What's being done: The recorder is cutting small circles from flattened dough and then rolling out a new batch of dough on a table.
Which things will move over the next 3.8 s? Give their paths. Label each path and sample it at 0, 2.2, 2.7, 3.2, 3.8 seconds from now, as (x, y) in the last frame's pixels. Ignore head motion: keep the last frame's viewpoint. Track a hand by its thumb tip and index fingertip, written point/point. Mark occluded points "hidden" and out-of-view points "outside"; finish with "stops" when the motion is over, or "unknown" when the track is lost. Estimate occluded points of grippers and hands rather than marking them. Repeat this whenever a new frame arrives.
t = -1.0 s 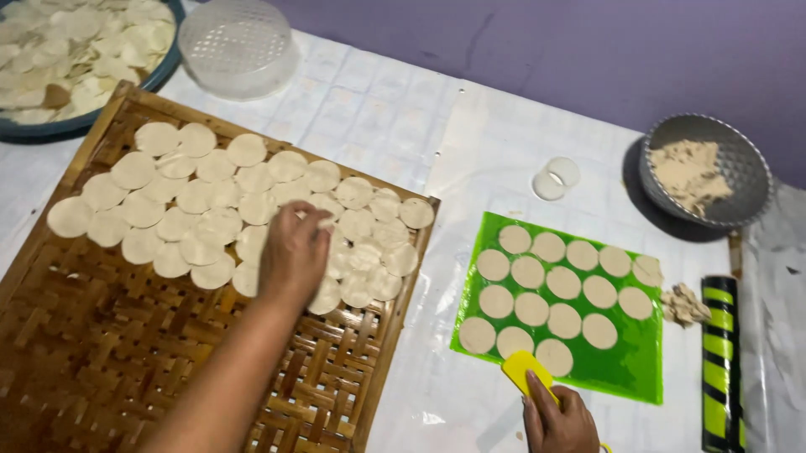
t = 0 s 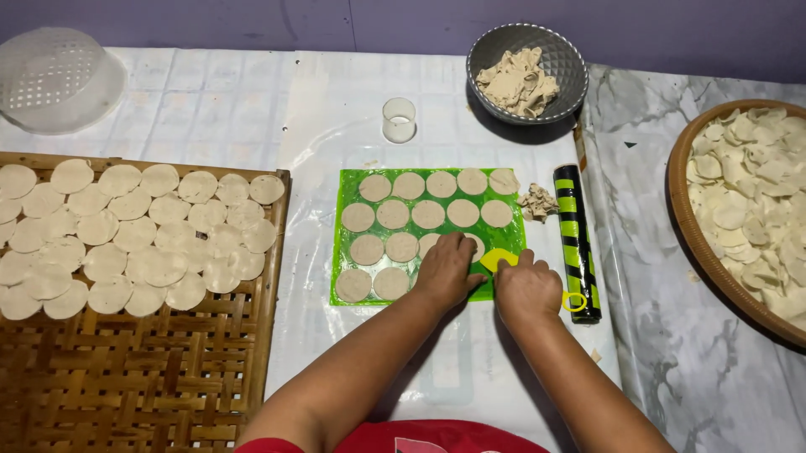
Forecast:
yellow plastic spatula: (501, 260) hidden hidden (476, 266) (476, 267)
round dough disc: (472, 247) outside outside outside outside
left hand: (482, 281)/(472, 249) outside outside outside (393, 259)/(389, 236)

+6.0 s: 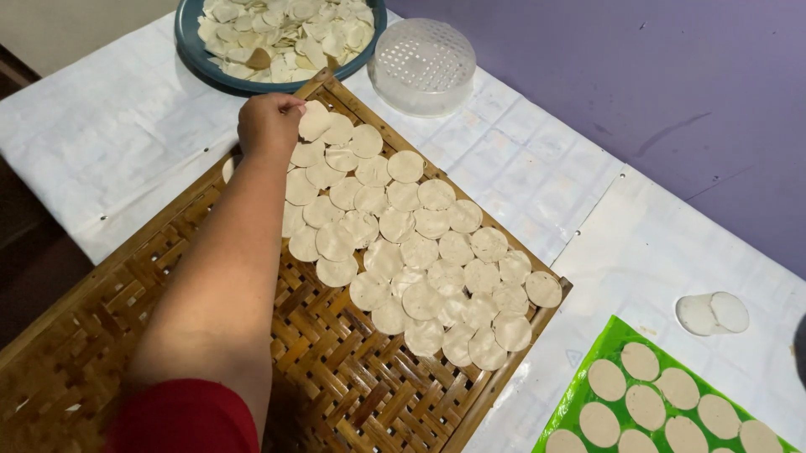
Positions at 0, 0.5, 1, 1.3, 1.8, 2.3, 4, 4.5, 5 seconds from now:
round dough disc: (312, 120) (304, 114) (263, 121) stops
round dough disc: outside outside outside outside outside outside (309, 103) (307, 105) (280, 106)
left hand: (301, 107)/(301, 105) (290, 102)/(291, 99) (374, 171)/(362, 138) (534, 396)/(541, 359) outside outside (302, 86)/(299, 86) (295, 84)/(295, 84) (405, 184)/(396, 150)

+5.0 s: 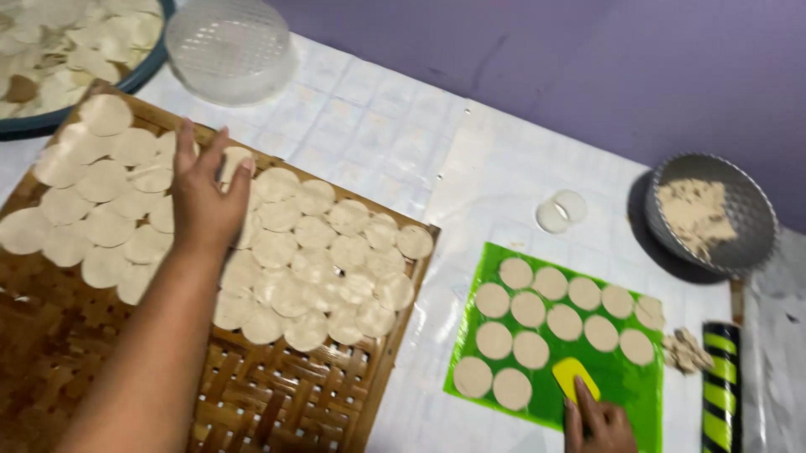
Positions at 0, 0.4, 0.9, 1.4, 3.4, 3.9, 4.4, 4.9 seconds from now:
yellow plastic spatula: (574, 379) (587, 398) (577, 397) (598, 400) hidden (583, 438) outside outside
round dough disc: (530, 350) (530, 350) (530, 350) (531, 351) (145, 147) stops
round dough disc: (511, 389) (511, 389) (511, 389) (511, 389) (511, 389) (511, 389) (517, 413) (479, 406)
left hand: (253, 166)/(229, 133) (499, 381)/(501, 352) (561, 415)/(553, 384) (538, 363)/(534, 360) (190, 176)/(149, 147) outside/(519, 421) outside/(542, 439) (495, 433)/(490, 426)
right hand: (570, 408)/(580, 387) (582, 419)/(589, 397) (582, 416)/(584, 413) (597, 423)/(600, 402) unknown

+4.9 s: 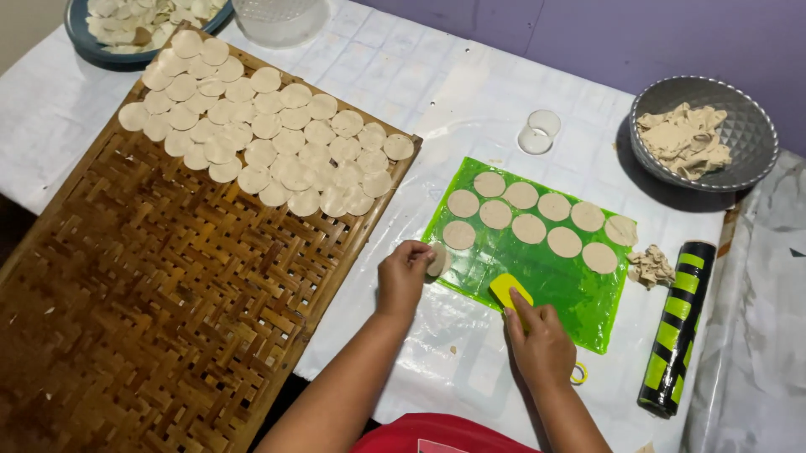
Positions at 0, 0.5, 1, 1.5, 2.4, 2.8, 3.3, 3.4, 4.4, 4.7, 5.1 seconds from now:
yellow plastic spatula: (510, 292) (506, 294) (504, 289) (501, 270) (492, 255) (487, 257) (487, 258) (487, 259) (463, 253) (472, 264) (456, 256)
round dough disc: (435, 259) (361, 238) (350, 229) (348, 228) stops
round dough disc: (458, 235) (458, 235) (458, 235) (458, 235) (432, 215) (354, 243) (320, 227) (320, 228) (308, 226) stops
left hand: (431, 255)/(429, 252) (352, 228)/(352, 226) (332, 218)/(331, 216) (377, 223)/(377, 211) (422, 211)/(425, 209) (341, 237)/(343, 231) (303, 220)/(302, 219) (303, 218)/(301, 219) (433, 261)/(429, 255) (433, 255)/(428, 243) (435, 267)/(428, 251)
right hand: (508, 314)/(512, 292) (503, 317)/(506, 294) (502, 311)/(505, 289) (494, 288)/(502, 272) (485, 273)/(493, 255) (482, 277)/(488, 258) (481, 277)/(488, 258) (481, 278)/(488, 260) (459, 269)/(467, 254) (467, 282)/(475, 265) (454, 274)/(460, 257)

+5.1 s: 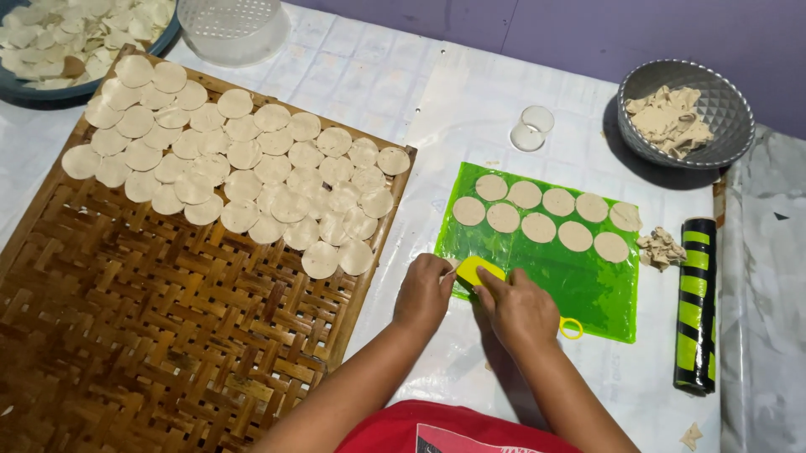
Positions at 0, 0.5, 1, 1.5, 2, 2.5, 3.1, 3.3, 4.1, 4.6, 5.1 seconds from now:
yellow plastic spatula: (479, 271) (492, 276) (490, 276) (493, 264) (488, 235) (494, 214) (476, 260) (476, 260) (475, 260) (475, 260) (590, 281)
round dough disc: (451, 271) (363, 271) (284, 260) stops
round dough disc: (469, 211) (469, 211) (469, 211) (469, 211) (469, 211) (471, 211) (407, 241) (353, 261) (247, 253) stops
left hand: (456, 284)/(447, 268) (357, 268)/(355, 263) (271, 252)/(267, 248) (264, 252)/(260, 248) (435, 252)/(424, 221) (471, 222)/(470, 211) (399, 236)/(398, 231) (340, 256)/(340, 251) (232, 247)/(225, 249) (230, 251)/(223, 256) (264, 238)/(253, 228)
right hand: (479, 290)/(482, 271) (489, 298)/(493, 276) (488, 297)/(491, 276) (492, 284)/(495, 265) (489, 246)/(497, 242) (493, 232)/(496, 218) (476, 280)/(475, 259) (476, 279)/(476, 258) (475, 280)/(476, 259) (475, 280)/(475, 258) (584, 295)/(594, 282)

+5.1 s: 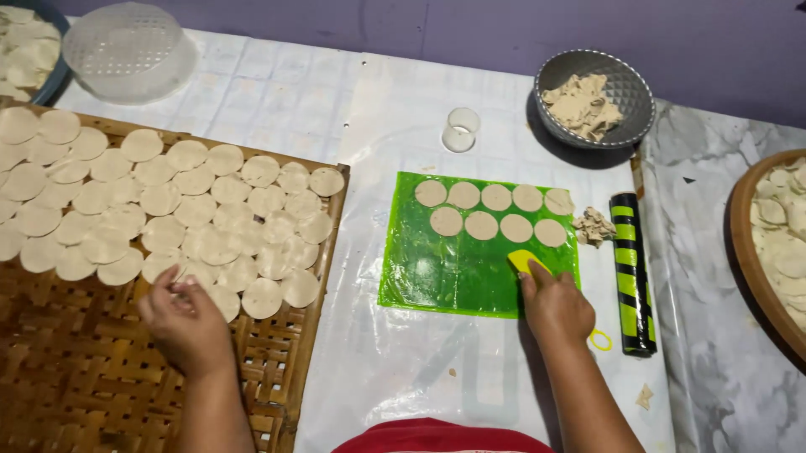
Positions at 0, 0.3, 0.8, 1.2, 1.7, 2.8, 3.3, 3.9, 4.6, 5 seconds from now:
yellow plastic spatula: (528, 263) (562, 256) (568, 241) (482, 260) (427, 272) (432, 270) (544, 249) (567, 221) (532, 199) (418, 277)
round dough disc: (550, 233) (550, 233) (553, 227) (455, 250) (356, 276) (141, 288) (133, 294) stops
creased dough disc: (559, 201) (559, 201) (559, 201) (559, 201) (559, 201) (559, 201) (559, 201) (559, 201) (522, 182) (392, 267)
left hand: (192, 281)/(178, 273) (387, 295)/(388, 282) (401, 296)/(406, 287) (402, 251)/(430, 262) (354, 274)/(355, 269) (134, 284)/(111, 284) (196, 273)/(176, 272) (340, 282)/(338, 267) (381, 267)/(391, 259) (371, 252)/(390, 257)
right hand: (524, 277)/(532, 263) (562, 267)/(569, 263) (560, 256)/(569, 242) (481, 280)/(479, 254) (430, 293)/(427, 272) (436, 290)/(434, 268) (538, 263)/(548, 252) (565, 232)/(575, 225) (526, 221)/(533, 199) (425, 298)/(412, 272)

